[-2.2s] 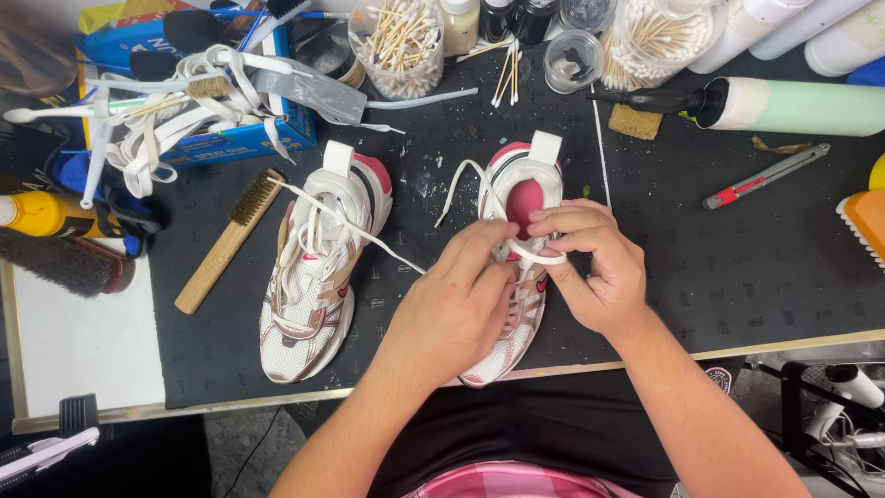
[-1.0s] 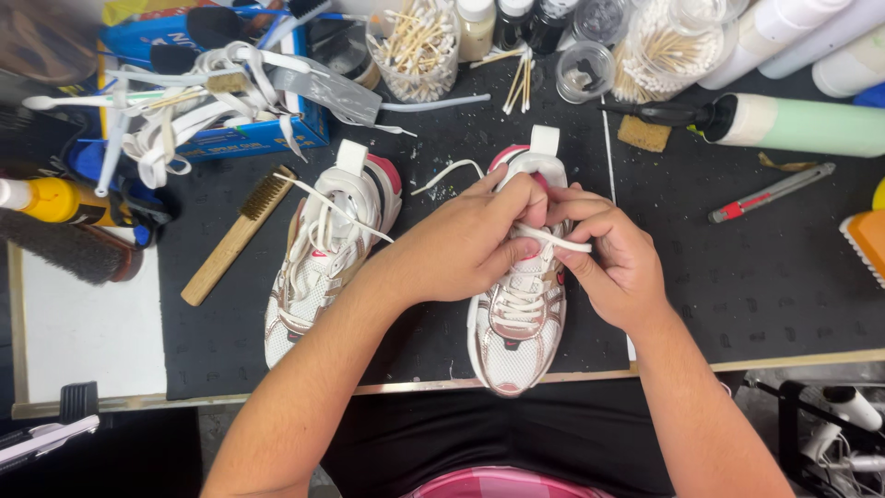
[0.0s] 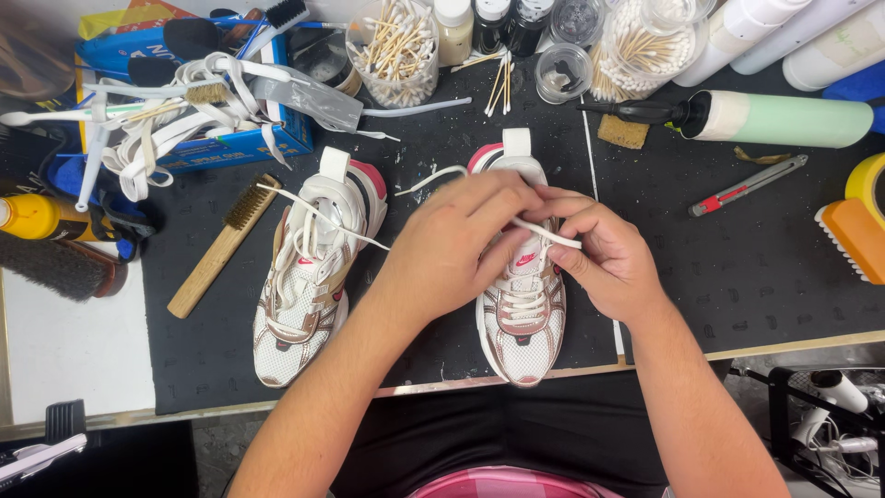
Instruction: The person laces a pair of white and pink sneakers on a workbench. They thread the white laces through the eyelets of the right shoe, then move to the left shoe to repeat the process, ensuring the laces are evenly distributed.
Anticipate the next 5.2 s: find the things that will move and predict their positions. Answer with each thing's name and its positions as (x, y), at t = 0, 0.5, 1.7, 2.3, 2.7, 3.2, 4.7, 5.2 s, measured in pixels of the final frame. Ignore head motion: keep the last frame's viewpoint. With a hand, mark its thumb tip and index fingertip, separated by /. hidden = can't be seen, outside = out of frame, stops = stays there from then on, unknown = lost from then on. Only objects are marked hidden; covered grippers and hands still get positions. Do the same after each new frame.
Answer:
white and pink sneaker: (520, 259) (520, 256) (498, 263) (503, 250) (490, 234) (489, 241) (491, 241) (497, 242)
white shoelace: (539, 232) (530, 236) (499, 285) (526, 258) (515, 238) (465, 272) (498, 272) (505, 274)
left hand: (519, 242)/(525, 213) (531, 294)/(530, 276) (501, 354)/(499, 352) (512, 281)/(498, 286) (514, 254)/(505, 258) (439, 328)/(428, 319) (479, 272)/(480, 259) (491, 269)/(491, 227)
right hand: (552, 249)/(562, 246) (550, 262)/(544, 232) (530, 261)/(515, 236) (527, 247)/(519, 228) (511, 222)/(503, 206) (515, 258)/(516, 235) (510, 261)/(480, 206) (514, 245)/(523, 224)

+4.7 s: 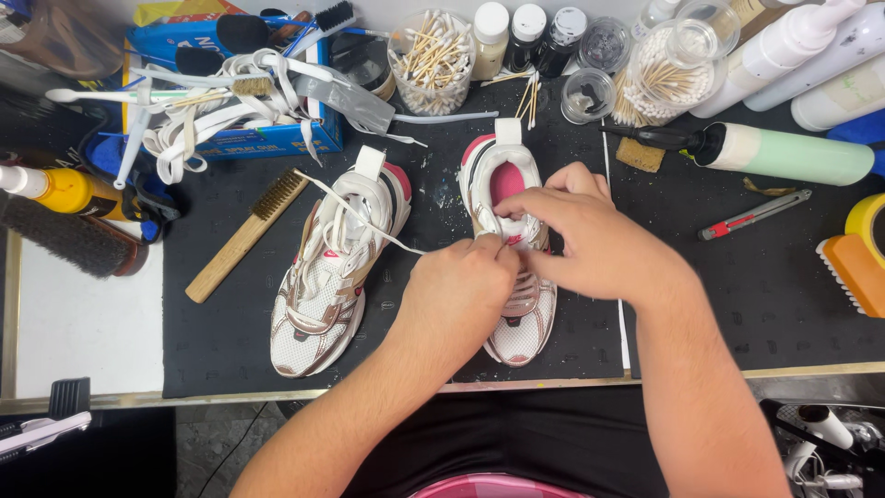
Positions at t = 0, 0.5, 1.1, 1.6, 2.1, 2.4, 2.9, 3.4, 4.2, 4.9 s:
white shoelace: (514, 277) (521, 279) (525, 277) (533, 278) (556, 263) (557, 267) (558, 264) (541, 270) (544, 275) (527, 279)
left hand: (496, 275)/(498, 263) (509, 273)/(513, 232) (513, 276)/(552, 221) (530, 271)/(550, 214) (546, 242)/(550, 220) (549, 237)/(552, 217) (511, 269)/(551, 226) (498, 242)/(533, 211) (517, 277)/(517, 239) (501, 276)/(508, 261)
right hand: (526, 267)/(500, 212) (530, 252)/(540, 232) (538, 288)/(543, 261) (543, 273)/(552, 254) (756, 235)/(742, 234) outside/(866, 257) (700, 245)/(707, 232) (550, 270)/(553, 251) (545, 274)/(554, 262) (546, 274)/(543, 259)

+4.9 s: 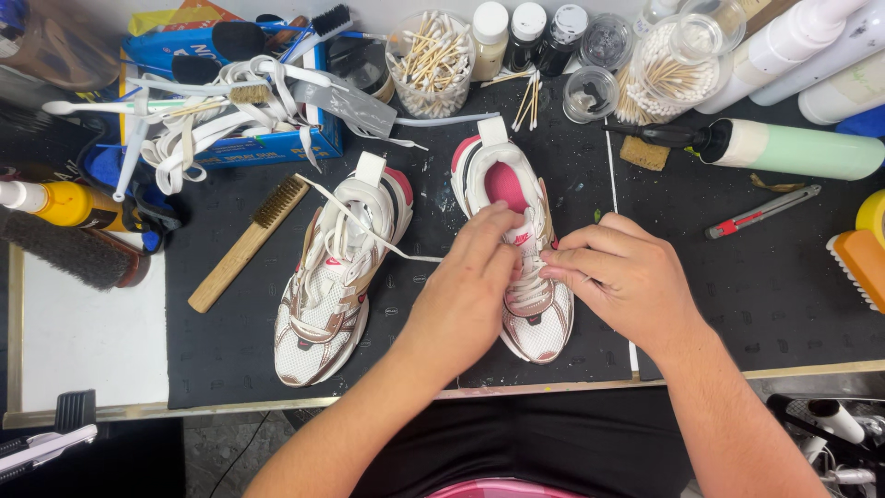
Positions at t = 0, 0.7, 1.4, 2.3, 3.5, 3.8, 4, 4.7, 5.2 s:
left hand: (505, 279)/(511, 263) (510, 267)/(527, 239) (538, 230)/(536, 200) (520, 267)/(531, 212) (523, 257)/(529, 218) (521, 248)/(520, 213) (525, 246)/(520, 210) (520, 264)/(532, 223) (522, 262)/(534, 228)
right hand: (551, 275)/(548, 260) (556, 267)/(562, 263) (557, 250)/(560, 250) (544, 254)/(555, 244) (544, 277)/(544, 260) (539, 284)/(545, 261) (539, 284)/(540, 267) (548, 261)/(541, 250) (536, 247)/(538, 231)

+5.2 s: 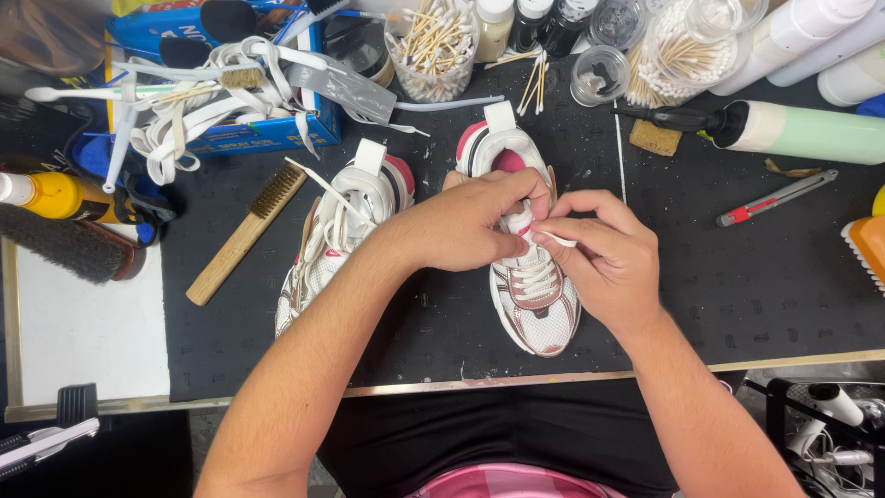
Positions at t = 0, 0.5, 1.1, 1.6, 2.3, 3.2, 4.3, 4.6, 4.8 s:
white shoelace: (536, 260) (546, 265) (541, 257) (539, 255) (537, 258) (537, 257) (540, 260) (545, 251) (549, 244)
left hand: (525, 255)/(537, 219) (559, 246)/(574, 207) (553, 238)/(552, 226) (555, 221)/(549, 196) (540, 232)/(545, 198) (538, 253)/(556, 226) (548, 244)/(549, 232) (543, 233)/(545, 222) (529, 226)/(538, 219)
right hand: (539, 239)/(541, 223) (561, 266)/(571, 252) (547, 264)/(549, 253) (556, 271)/(557, 248) (559, 252)/(559, 244) (571, 245)/(566, 229) (554, 247)/(575, 256) (548, 238)/(575, 238) (518, 254)/(558, 229)

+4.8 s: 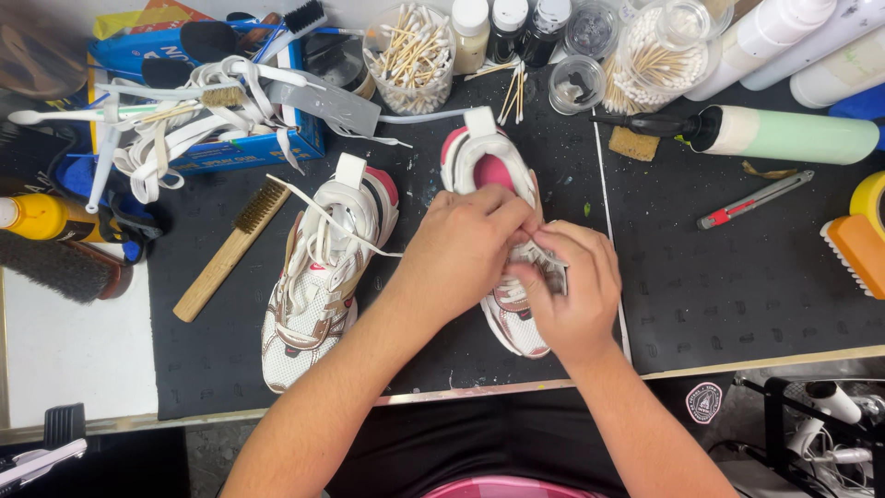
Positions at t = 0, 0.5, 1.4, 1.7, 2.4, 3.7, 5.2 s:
white and pink sneaker: (509, 239) (509, 240) (508, 238) (508, 239) (516, 240) (512, 242) (500, 283)
white shoelace: (534, 252) (485, 208) hidden hidden (518, 262) (516, 247) (503, 292)
left hand: (514, 234)/(522, 227) outside unknown
right hand: (505, 262)/(542, 236) (490, 271)/(539, 234) (492, 263)/(533, 240) (527, 255)/(541, 230) (523, 250)/(519, 213) (536, 243)/(539, 209) (643, 212)/(653, 217)

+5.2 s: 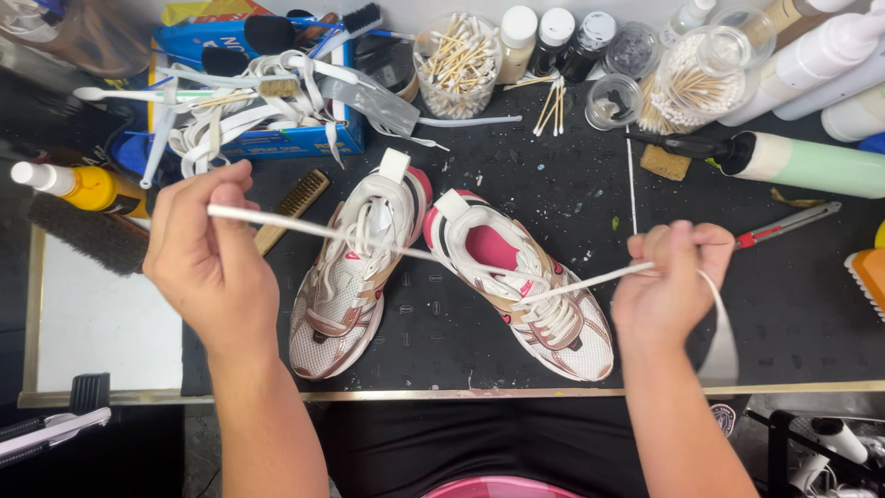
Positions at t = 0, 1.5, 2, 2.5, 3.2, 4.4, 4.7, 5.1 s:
white and pink sneaker: (526, 288) (513, 262) (511, 260) (511, 259) (512, 261) (520, 262) stops
white shoelace: (528, 297) (496, 276) (499, 280) (497, 279) (503, 269) (548, 248) (556, 248) (550, 255)
left hand: (237, 186)/(250, 180) (484, 267)/(475, 255) (495, 268)/(479, 262) (498, 257)/(467, 271) (502, 257)/(484, 252) (461, 269)/(505, 241) (486, 267)/(506, 243) (513, 278)/(521, 253)
right hand: (669, 227)/(679, 233) (519, 262)/(523, 253) (520, 265)/(519, 250) (520, 262)/(512, 243) (521, 260)/(515, 236) (813, 193)/(807, 199) outside (669, 234)/(676, 206)

